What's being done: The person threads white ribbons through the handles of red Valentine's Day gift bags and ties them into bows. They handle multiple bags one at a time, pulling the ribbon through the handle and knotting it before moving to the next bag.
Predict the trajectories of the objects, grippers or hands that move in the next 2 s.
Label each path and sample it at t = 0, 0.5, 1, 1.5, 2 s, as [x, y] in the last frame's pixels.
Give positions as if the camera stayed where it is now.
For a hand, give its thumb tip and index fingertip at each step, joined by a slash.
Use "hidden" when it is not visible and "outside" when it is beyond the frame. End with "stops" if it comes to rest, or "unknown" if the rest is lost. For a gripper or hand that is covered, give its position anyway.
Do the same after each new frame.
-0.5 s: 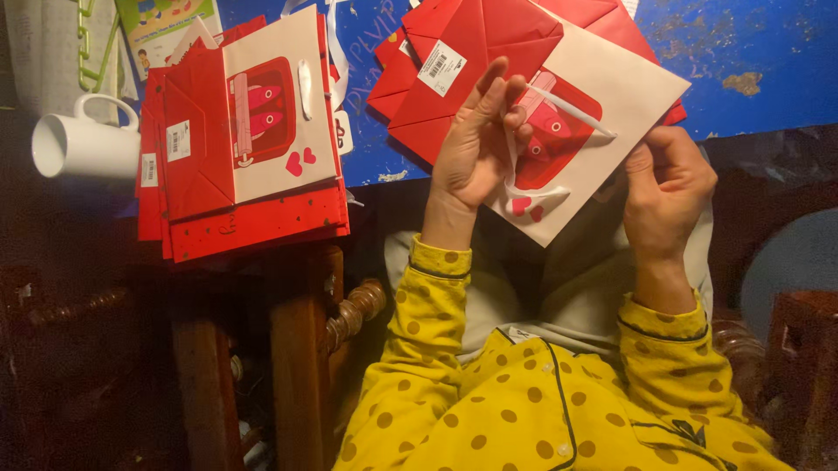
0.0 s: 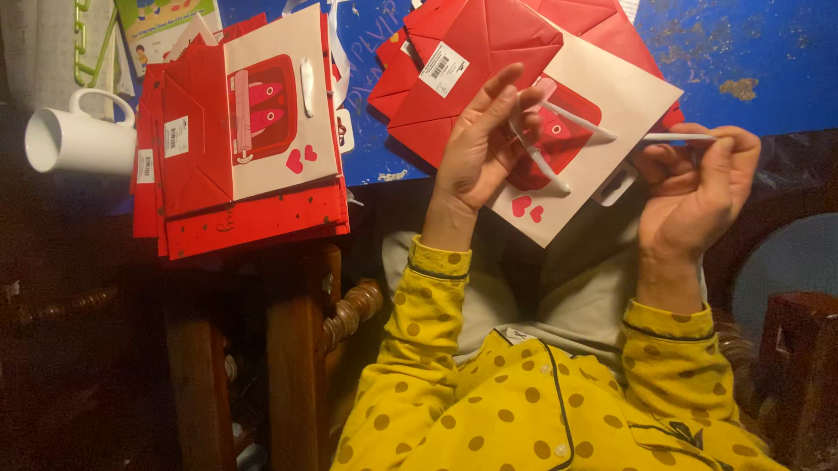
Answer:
white ribbon: [583, 123] [587, 111] [599, 125] [611, 135] [611, 153]
left hand: [510, 85]/[525, 57] [526, 103]/[538, 62] [548, 113]/[561, 79] [591, 132]/[599, 97] [585, 132]/[594, 98]
right hand: [732, 133]/[718, 135] [759, 136]/[736, 137] [803, 134]/[766, 142] [658, 158]/[666, 154] [712, 147]/[719, 155]

